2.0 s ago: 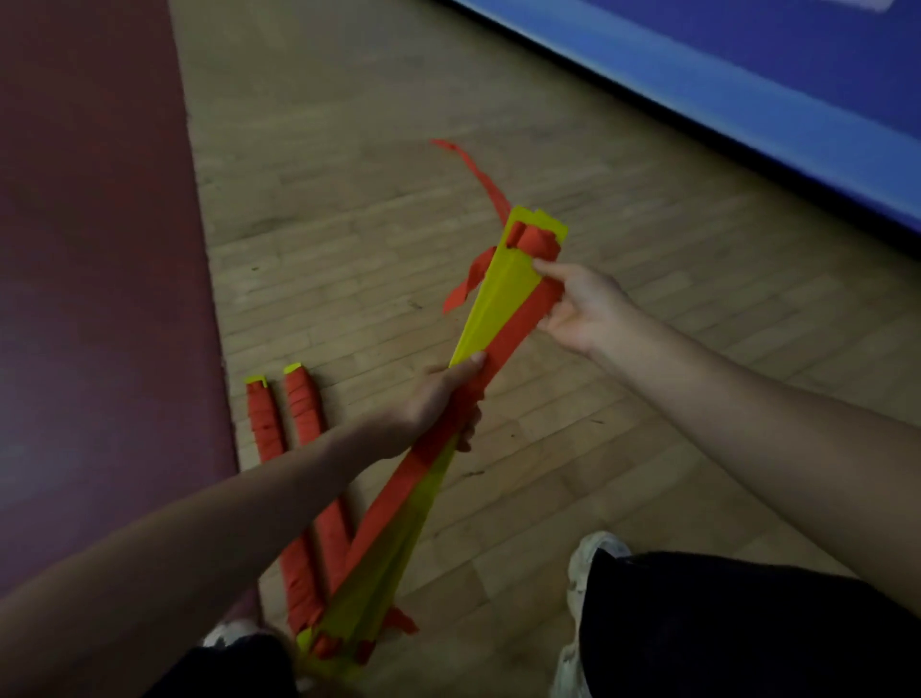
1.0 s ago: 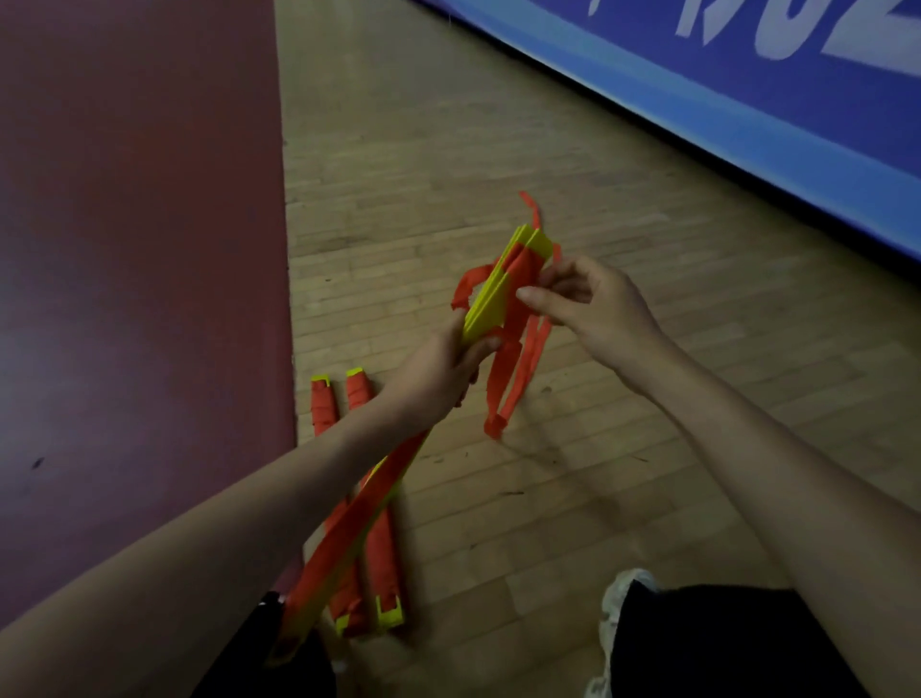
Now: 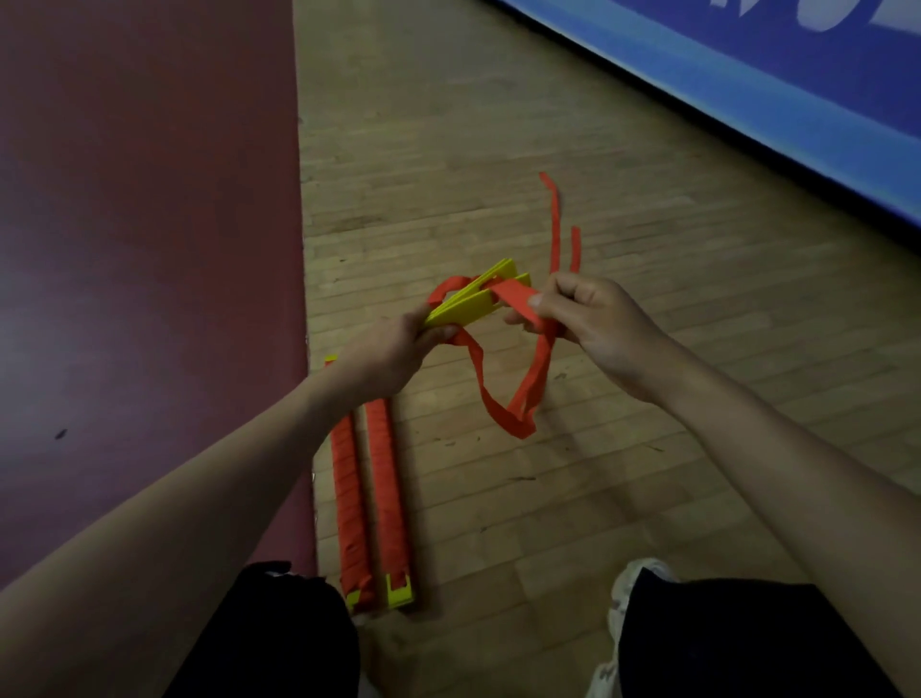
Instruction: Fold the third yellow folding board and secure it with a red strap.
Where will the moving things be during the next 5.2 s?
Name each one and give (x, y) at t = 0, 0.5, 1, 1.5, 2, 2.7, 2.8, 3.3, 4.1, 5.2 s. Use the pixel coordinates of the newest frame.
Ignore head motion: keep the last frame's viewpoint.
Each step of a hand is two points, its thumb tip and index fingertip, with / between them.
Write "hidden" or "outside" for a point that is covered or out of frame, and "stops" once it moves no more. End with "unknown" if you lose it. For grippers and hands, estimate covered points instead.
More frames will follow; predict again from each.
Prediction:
yellow folding board: (439, 315) (395, 395) (390, 411) (333, 388) (354, 408) (360, 412) (353, 411) (355, 405) (380, 400) (392, 421)
red strap: (535, 345) (526, 366) (519, 371) (533, 377) (529, 369) (522, 379) (524, 368) (542, 337) (549, 320) (527, 339)
left hand: (454, 324)/(447, 330) (486, 343)/(466, 365) (484, 361)/(474, 368) (496, 360)/(476, 364) (490, 336)/(467, 354) (492, 333)/(463, 363) (491, 342)/(458, 368) (509, 332)/(467, 364) (517, 322)/(481, 350) (495, 350)/(505, 292)
right hand: (527, 299)/(526, 321) (544, 284)/(539, 262) (547, 279)/(535, 291) (544, 267)/(521, 314) (498, 357)/(501, 352) (490, 343)/(491, 359) (499, 352)/(514, 362) (555, 289)/(563, 293) (578, 261)/(578, 257) (523, 298)/(519, 293)

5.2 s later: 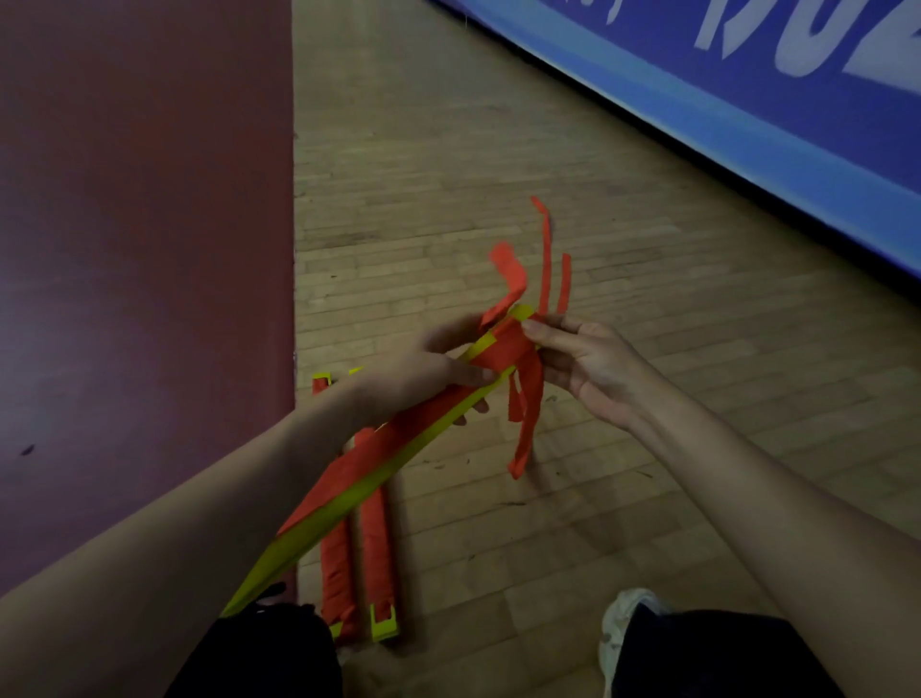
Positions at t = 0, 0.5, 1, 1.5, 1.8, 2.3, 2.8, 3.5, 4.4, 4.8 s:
yellow folding board: (386, 449) (383, 454) (379, 451) (375, 430) (370, 433) (372, 438) (377, 438) (366, 454) (388, 470) (324, 446)
red strap: (525, 367) (521, 375) (532, 390) (506, 377) (502, 381) (503, 386) (514, 391) (520, 396) (524, 403) (535, 413)
left hand: (493, 378)/(503, 318) (489, 378)/(505, 327) (498, 401)/(525, 349) (471, 362)/(485, 321) (469, 354)/(477, 322) (472, 358)/(484, 340) (476, 365)/(484, 361) (474, 361)/(479, 346) (505, 419)/(504, 374) (505, 418)/(520, 379)
right hand: (522, 326)/(518, 320) (513, 334)/(518, 333) (541, 343)/(530, 341) (532, 322)/(520, 349) (491, 378)/(477, 362) (486, 369)/(479, 372) (490, 366)/(483, 370) (487, 354)/(487, 356) (495, 348)/(502, 354) (515, 373)/(523, 372)

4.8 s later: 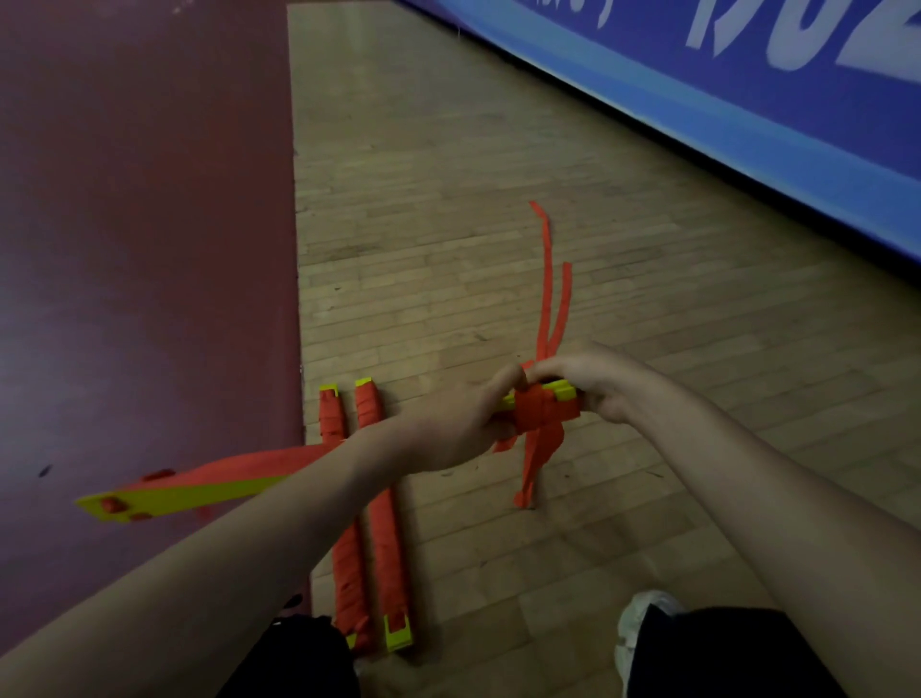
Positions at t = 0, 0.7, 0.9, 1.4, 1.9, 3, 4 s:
yellow folding board: (331, 458) (380, 450) (383, 447) (383, 444) (382, 448) (393, 449) (453, 436)
red strap: (538, 417) (510, 383) (516, 385) (531, 381) (522, 391) (515, 371) (519, 349)
left hand: (509, 424)/(522, 384) (474, 355)/(477, 336) (476, 354)/(483, 336) (469, 358)/(466, 343) (471, 357)/(464, 341) (489, 355)/(480, 323) (507, 323)/(491, 287)
right hand: (517, 378)/(525, 377) (485, 343)/(482, 355) (480, 390)/(474, 380) (497, 371)/(495, 370) (493, 345)/(480, 373) (497, 348)/(492, 371) (466, 352)/(474, 320)

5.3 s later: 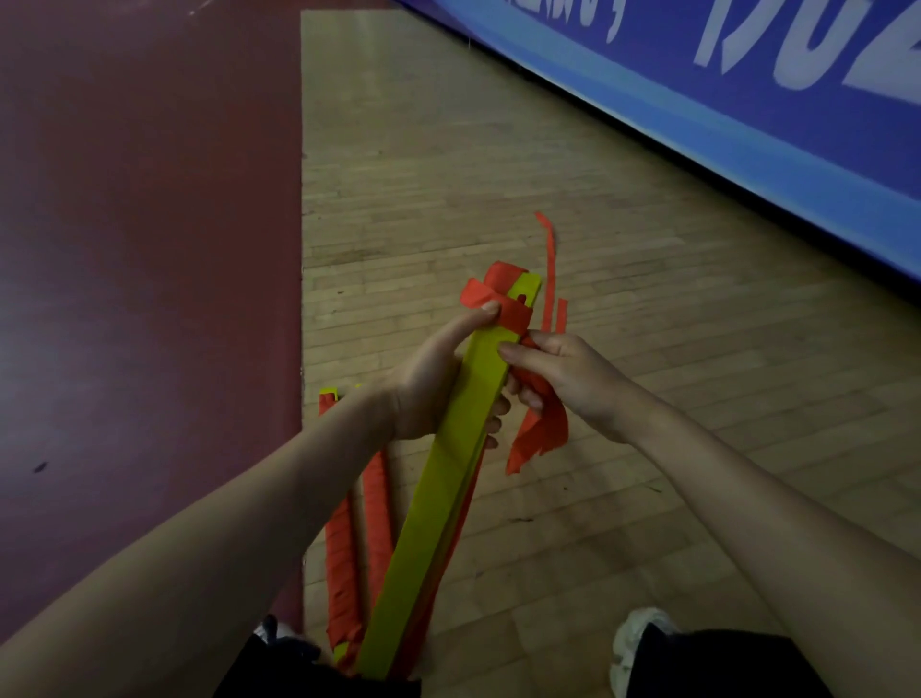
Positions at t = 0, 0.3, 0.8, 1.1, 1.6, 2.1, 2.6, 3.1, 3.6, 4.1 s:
yellow folding board: (453, 461) (461, 461) (467, 447) (460, 444) (440, 450) (427, 433) (438, 435) (439, 443) (434, 426) (430, 421)
red strap: (538, 396) (541, 393) (543, 388) (547, 388) (537, 375) (553, 373) (541, 375) (549, 365) (559, 380) (563, 382)
left hand: (504, 313)/(517, 394) (496, 305)/(483, 302) (487, 308)/(462, 315) (491, 319)/(489, 312) (486, 315)/(524, 389) (497, 309)/(497, 385) (521, 328)/(511, 364) (504, 354)/(494, 367) (505, 343)/(507, 395) (506, 336)/(501, 382)
right hand: (497, 347)/(496, 367) (502, 340)/(501, 365) (514, 327)/(513, 352) (516, 326)/(513, 346) (503, 335)/(499, 354) (531, 351)/(521, 364) (526, 325)/(514, 362) (527, 303)/(533, 349) (531, 354)/(528, 354) (531, 361)/(534, 370)

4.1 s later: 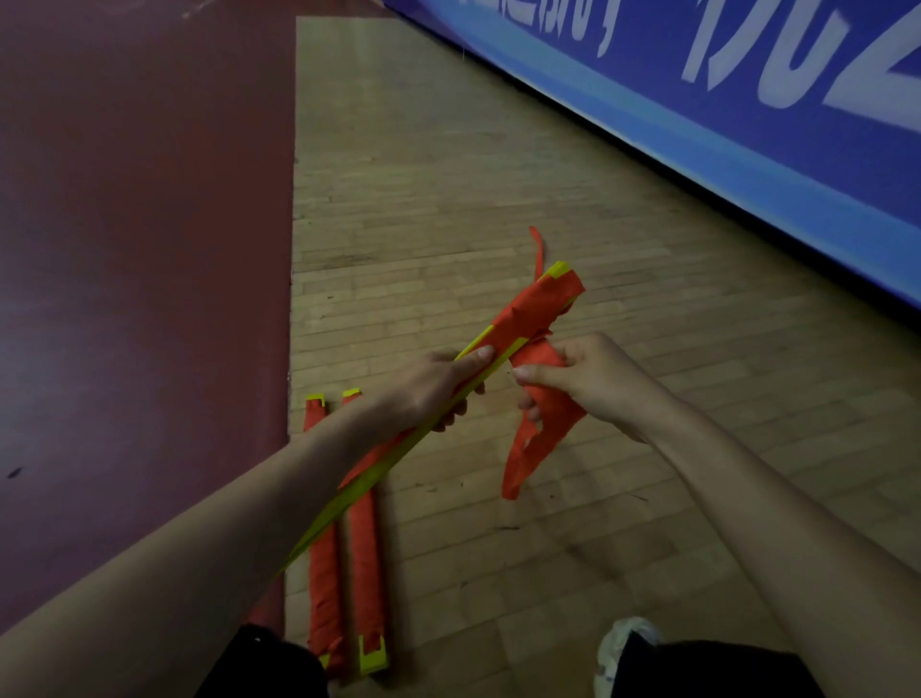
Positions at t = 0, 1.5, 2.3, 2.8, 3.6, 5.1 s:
red strap: (547, 391) (543, 387) (521, 388) (529, 398) (539, 381) (542, 408)
left hand: (491, 345)/(486, 391) (475, 340)/(495, 402) (476, 347)/(472, 389) (498, 363)/(491, 373) (457, 351)/(486, 437) (506, 377)/(482, 363)
right hand: (516, 369)/(519, 379) (511, 381)/(510, 383) (498, 378)/(498, 403) (511, 363)/(496, 386) (527, 325)/(528, 374) (519, 326)/(520, 368)

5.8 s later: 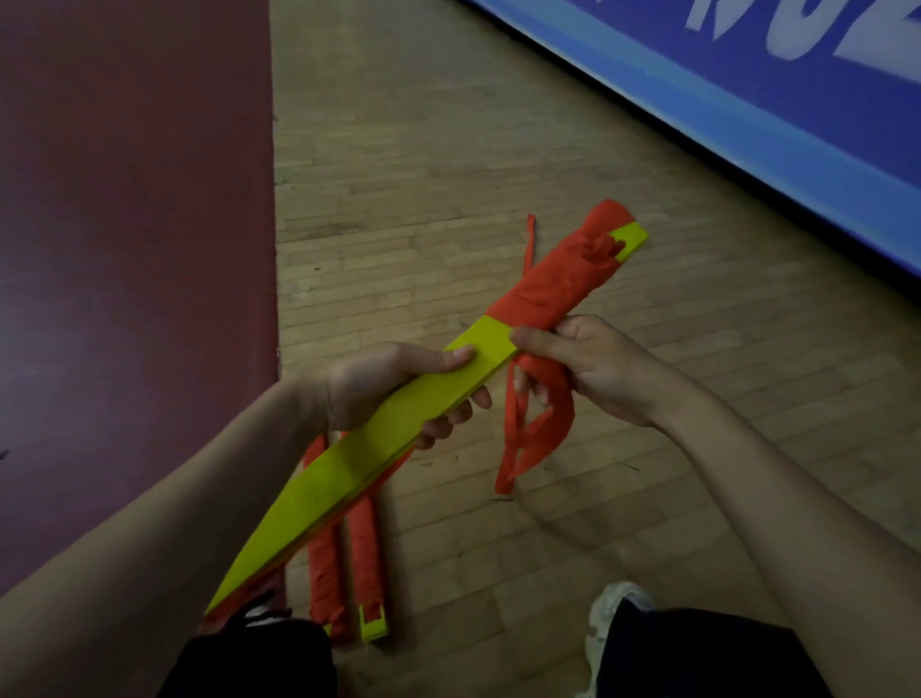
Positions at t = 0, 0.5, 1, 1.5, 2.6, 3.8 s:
yellow folding board: (420, 406) (411, 397) (424, 384) (436, 386) (420, 381) (440, 390)
red strap: (544, 381) (537, 370) (525, 371) (527, 380) (526, 364) (557, 383)
left hand: (479, 360)/(489, 409) (464, 324)/(486, 389) (478, 320)/(478, 365) (491, 368)/(470, 345) (456, 340)/(474, 370) (497, 355)/(503, 374)
right hand: (507, 335)/(511, 370) (505, 372)/(505, 384) (491, 332)/(491, 362) (488, 312)/(503, 358) (508, 368)/(499, 382) (521, 296)/(536, 332)

